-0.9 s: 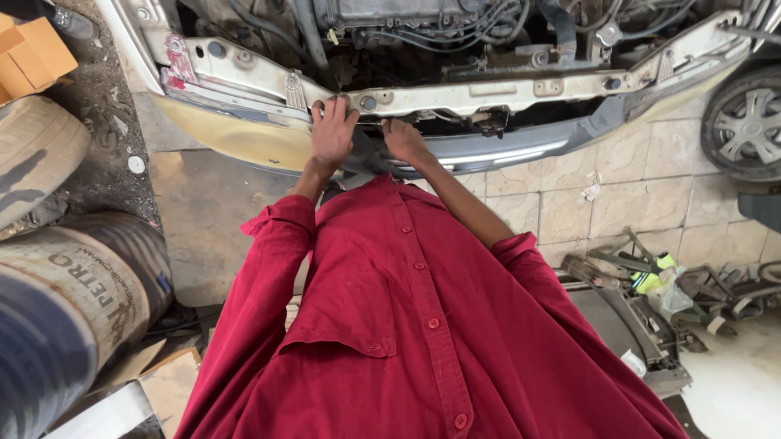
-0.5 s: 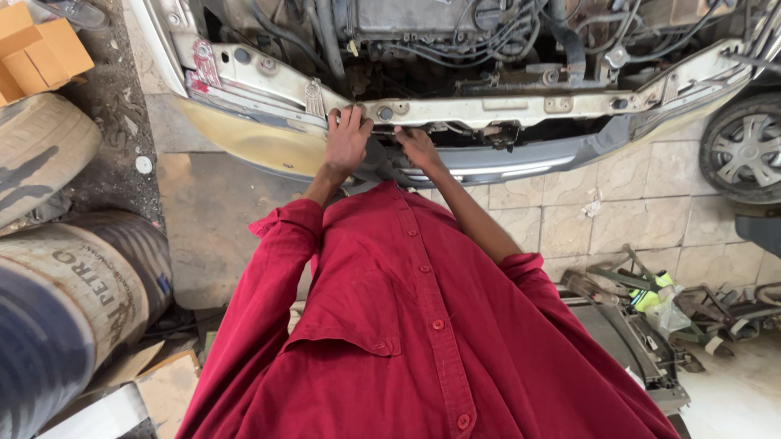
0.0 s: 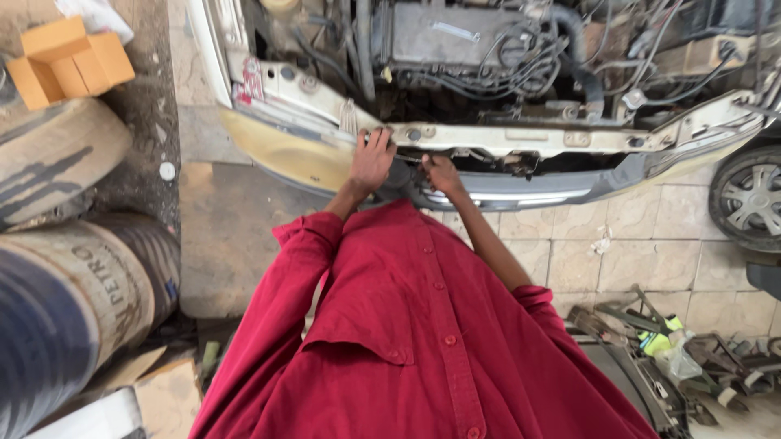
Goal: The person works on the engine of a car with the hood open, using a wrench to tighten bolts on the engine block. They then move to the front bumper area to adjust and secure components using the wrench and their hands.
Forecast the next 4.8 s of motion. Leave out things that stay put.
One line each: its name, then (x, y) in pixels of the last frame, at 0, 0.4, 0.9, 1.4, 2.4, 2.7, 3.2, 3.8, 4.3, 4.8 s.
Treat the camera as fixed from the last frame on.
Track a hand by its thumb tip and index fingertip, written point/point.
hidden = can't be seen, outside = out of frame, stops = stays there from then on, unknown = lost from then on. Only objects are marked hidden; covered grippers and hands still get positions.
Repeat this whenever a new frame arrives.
small dark metal wrench: (412, 160) (403, 152) (383, 142) (381, 146) (389, 141) stops
left hand: (390, 157)/(394, 142) (383, 151)/(391, 128) (387, 142)/(389, 128) (382, 151)/(388, 136) (384, 145)/(390, 136) (386, 145)/(389, 137) (387, 150)/(389, 135) (388, 144)/(389, 134) (387, 141)/(388, 133) (378, 145)/(390, 134)
right hand: (415, 146)/(414, 167) (403, 155)/(412, 156) (384, 140)/(382, 137) (381, 153)/(385, 147) (374, 146)/(385, 146) (373, 142)/(385, 142) (373, 145)/(381, 142) (375, 132)/(379, 135) (375, 138)/(382, 141) (365, 141)/(376, 143)

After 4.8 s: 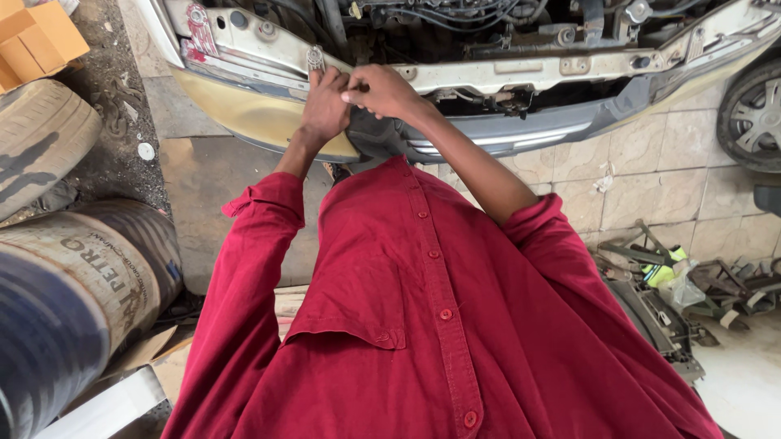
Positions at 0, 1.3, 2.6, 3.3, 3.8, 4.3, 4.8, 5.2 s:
small dark metal wrench: (356, 89) (378, 118) (339, 94) (334, 98) (359, 101) (352, 107) (362, 113) (322, 107)
left hand: (352, 97)/(364, 83) (369, 94)/(379, 108) (350, 78)/(372, 76) (345, 80)/(368, 78) (348, 86)/(365, 94) (343, 90)/(357, 106) (349, 96)/(360, 107) (336, 95)/(353, 98)
right hand: (334, 94)/(348, 95) (370, 117)/(378, 114) (320, 102)/(333, 93) (315, 104)/(334, 103) (349, 102)/(368, 102) (354, 105)/(367, 124) (350, 113)/(371, 119) (309, 112)/(344, 115)

